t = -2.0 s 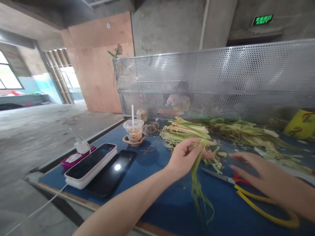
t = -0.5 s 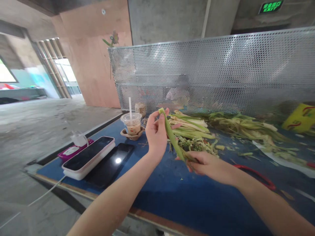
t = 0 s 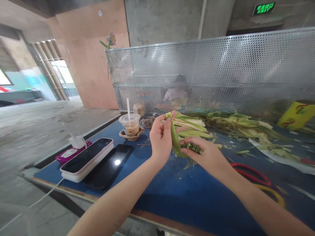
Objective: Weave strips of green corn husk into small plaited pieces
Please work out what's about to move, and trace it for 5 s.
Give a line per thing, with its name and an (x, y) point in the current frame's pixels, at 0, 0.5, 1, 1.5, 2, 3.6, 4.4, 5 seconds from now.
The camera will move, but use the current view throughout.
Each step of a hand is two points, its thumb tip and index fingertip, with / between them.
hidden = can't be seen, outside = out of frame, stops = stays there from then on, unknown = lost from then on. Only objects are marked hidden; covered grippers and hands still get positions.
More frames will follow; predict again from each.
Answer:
bunch of green corn husk strips: (176, 139) (173, 137) (173, 136) (172, 135) (168, 132) (200, 144) (196, 138) (186, 158)
left hand: (172, 120)/(172, 117) (167, 118)/(167, 116) (170, 118)/(169, 118) (161, 114)/(161, 114) (154, 111)/(153, 112) unknown
right hand: (181, 148)/(178, 144) (179, 152)/(183, 153) (177, 153)/(181, 151) (184, 152)/(177, 156) (185, 153)/(188, 163) (203, 134)/(210, 143) (201, 135)/(204, 141) (195, 148)/(195, 155)

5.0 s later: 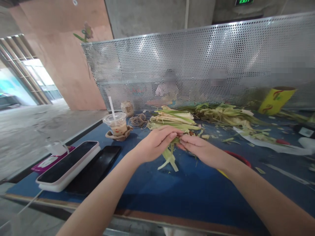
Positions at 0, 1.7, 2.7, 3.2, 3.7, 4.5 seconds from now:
bunch of green corn husk strips: (170, 153) (162, 164) (163, 168) (168, 167) (166, 161) (168, 170)
left hand: (175, 134)/(184, 132) (176, 131)/(178, 140) (179, 133)/(182, 141) (178, 132)/(176, 131) (170, 127)/(169, 130) (176, 132)/(173, 136)

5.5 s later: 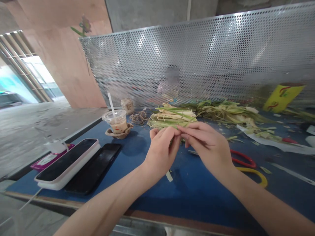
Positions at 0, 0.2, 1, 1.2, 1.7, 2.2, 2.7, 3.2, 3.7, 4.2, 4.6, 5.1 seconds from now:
bunch of green corn husk strips: (169, 174) (170, 170) (166, 168) (162, 166) (162, 167) (172, 170) (169, 175) (168, 174) (168, 174) (168, 177) (174, 174) (171, 170)
short piece of brown twine: hidden hidden (181, 141) (182, 137) (189, 141) (184, 130) hidden hidden hidden hidden hidden hidden
left hand: (177, 136)/(180, 142) (178, 131)/(177, 136) (178, 124)/(172, 134) (175, 122)/(166, 134) (178, 127)/(171, 135) (180, 132)/(179, 136) (178, 136)/(182, 139) (182, 136)/(181, 142) (179, 138)/(181, 141) (180, 139)/(184, 140) (182, 134)/(185, 139) (182, 128)/(180, 138)
right hand: (185, 136)/(177, 129) (181, 140)/(178, 121) (188, 137)/(179, 134) (187, 136)/(179, 134) (184, 147)/(176, 145) (184, 133)/(184, 127) (187, 135)/(178, 126) (186, 132)/(182, 134) (187, 136)/(182, 137) (190, 135)/(184, 130) (188, 137)/(183, 135) (187, 135)/(182, 136)

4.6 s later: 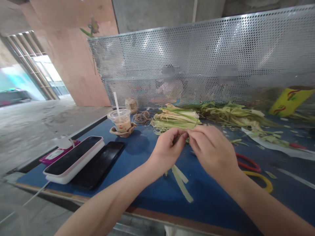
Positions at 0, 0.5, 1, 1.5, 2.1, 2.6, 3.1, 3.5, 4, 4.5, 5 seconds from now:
bunch of green corn husk strips: (177, 173) (174, 169) (176, 169) (173, 166) (171, 167) (172, 167) (171, 166) (173, 165) (173, 167) (175, 166) (174, 157)
left hand: (187, 135)/(189, 140) (186, 128)/(185, 138) (181, 128)/(182, 134) (172, 124)/(175, 131) (180, 128)/(180, 137) (189, 130)/(175, 141) (189, 131)/(177, 141) (187, 131)/(177, 139) (188, 135)/(179, 139) (187, 131)/(181, 138) (185, 130)/(186, 132)
right hand: (193, 137)/(187, 136) (191, 136)/(187, 137) (190, 139)/(191, 145) (189, 140)/(189, 147) (184, 133)/(183, 137) (185, 137)/(188, 122) (197, 133)/(187, 132) (194, 136)/(182, 130) (191, 144)/(185, 149) (190, 141)/(183, 146) (190, 133)/(188, 135)

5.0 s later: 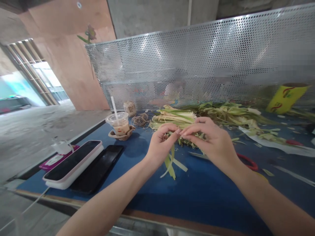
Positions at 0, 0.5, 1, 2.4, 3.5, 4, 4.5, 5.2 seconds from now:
bunch of green corn husk strips: (170, 159) (170, 159) (169, 159) (173, 148) (168, 155) (172, 154) (178, 159) (180, 155)
left hand: (181, 132)/(181, 134) (181, 133)/(181, 131) (186, 149)/(192, 148) (187, 150)/(190, 122) (180, 130)/(181, 139) (179, 134)/(178, 128) (178, 135)/(178, 115) (171, 139)/(173, 125)
right hand: (184, 135)/(183, 137) (184, 134)/(184, 126) (185, 150)/(181, 135) (186, 144)/(186, 140) (190, 138)/(184, 138) (189, 139)/(186, 140) (188, 134)/(189, 136) (184, 136)/(180, 137)

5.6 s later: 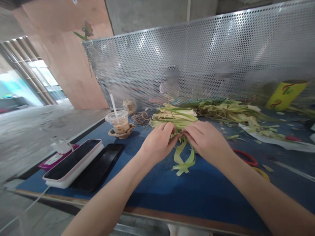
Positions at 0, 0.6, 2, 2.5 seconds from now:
bunch of green corn husk strips: (182, 151) (184, 152) (183, 148) (191, 146)
left hand: (178, 135)/(174, 137) (175, 140)/(174, 146) (176, 128)/(179, 130) (184, 133)/(180, 138)
right hand: (187, 134)/(185, 135) (189, 130)/(185, 137) (182, 134)/(184, 128) (186, 133)/(183, 132)

